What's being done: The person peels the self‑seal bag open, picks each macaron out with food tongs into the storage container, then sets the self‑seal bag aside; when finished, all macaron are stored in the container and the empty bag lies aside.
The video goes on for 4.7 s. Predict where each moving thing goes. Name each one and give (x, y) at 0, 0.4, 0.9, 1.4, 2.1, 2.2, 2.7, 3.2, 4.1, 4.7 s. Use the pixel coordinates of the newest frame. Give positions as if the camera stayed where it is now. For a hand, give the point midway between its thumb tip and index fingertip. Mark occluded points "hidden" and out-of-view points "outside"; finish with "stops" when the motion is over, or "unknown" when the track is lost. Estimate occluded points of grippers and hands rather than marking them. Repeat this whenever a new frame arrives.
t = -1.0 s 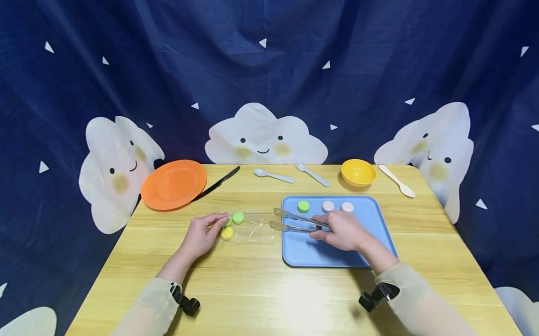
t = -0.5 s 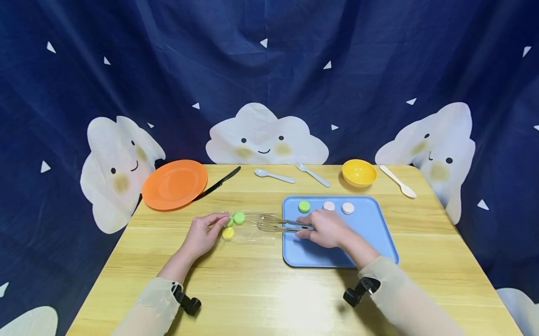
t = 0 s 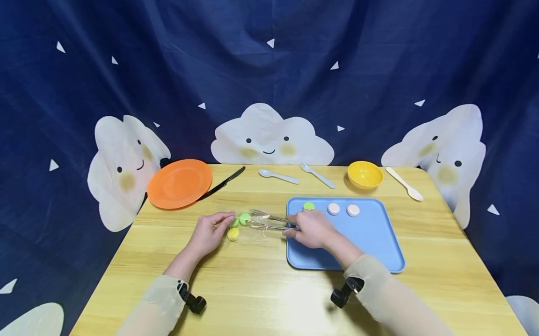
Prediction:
metal food tongs: (276, 222) (271, 222) (268, 224) (286, 225) (327, 229) (330, 229) (336, 232) (331, 228) (291, 224) (272, 225)
green macaron: (245, 219) (245, 219) (247, 219) (263, 220) (302, 221) (304, 222) (309, 225) (310, 226) hidden hidden
right hand: (284, 231) (280, 233) (280, 233) (297, 231) (339, 237) (343, 238) (348, 240) (344, 242) (300, 230) (277, 229)

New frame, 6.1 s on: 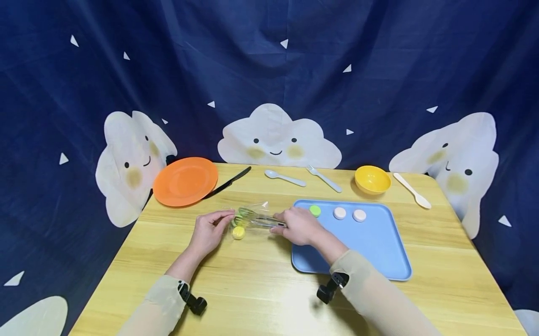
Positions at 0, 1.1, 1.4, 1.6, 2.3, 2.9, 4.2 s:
metal food tongs: (262, 220) (261, 218) (261, 218) (259, 218) (266, 219) (267, 222) (284, 227)
yellow macaron: (238, 232) (238, 232) (238, 232) (238, 232) (238, 232) (238, 232) (258, 229)
right hand: (269, 224) (270, 222) (269, 222) (269, 223) (272, 226) (274, 225) (294, 230)

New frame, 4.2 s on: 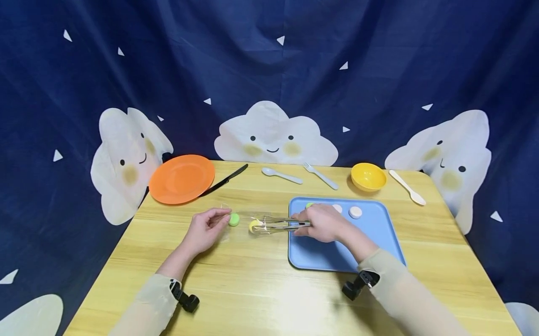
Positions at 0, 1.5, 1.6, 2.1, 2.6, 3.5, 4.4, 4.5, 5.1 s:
metal food tongs: (281, 224) (359, 228) (364, 230) (372, 235) (335, 229) (291, 226) (263, 220) stops
yellow macaron: (255, 226) (328, 221) (332, 223) (340, 228) stops
right hand: (291, 227) (371, 234) (376, 237) (383, 242) (345, 235) (301, 231) (277, 228) stops

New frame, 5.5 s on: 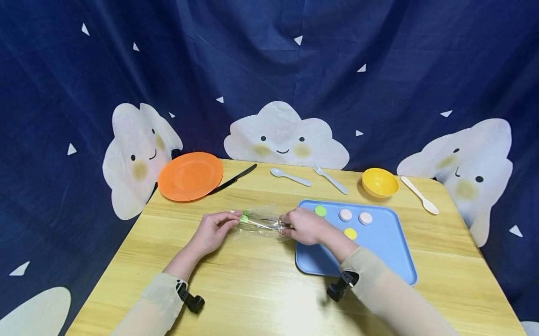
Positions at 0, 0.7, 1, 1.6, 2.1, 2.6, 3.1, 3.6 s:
metal food tongs: (268, 222) (286, 227) (312, 228) (371, 235) (400, 246) (405, 253) (429, 245) (444, 245)
green macaron: (244, 220) (261, 224) (284, 220) (338, 221) (365, 230) (371, 234) stops
right hand: (283, 233) (300, 234) (327, 238) (385, 251) (413, 262) (419, 268) (441, 263) (448, 262)

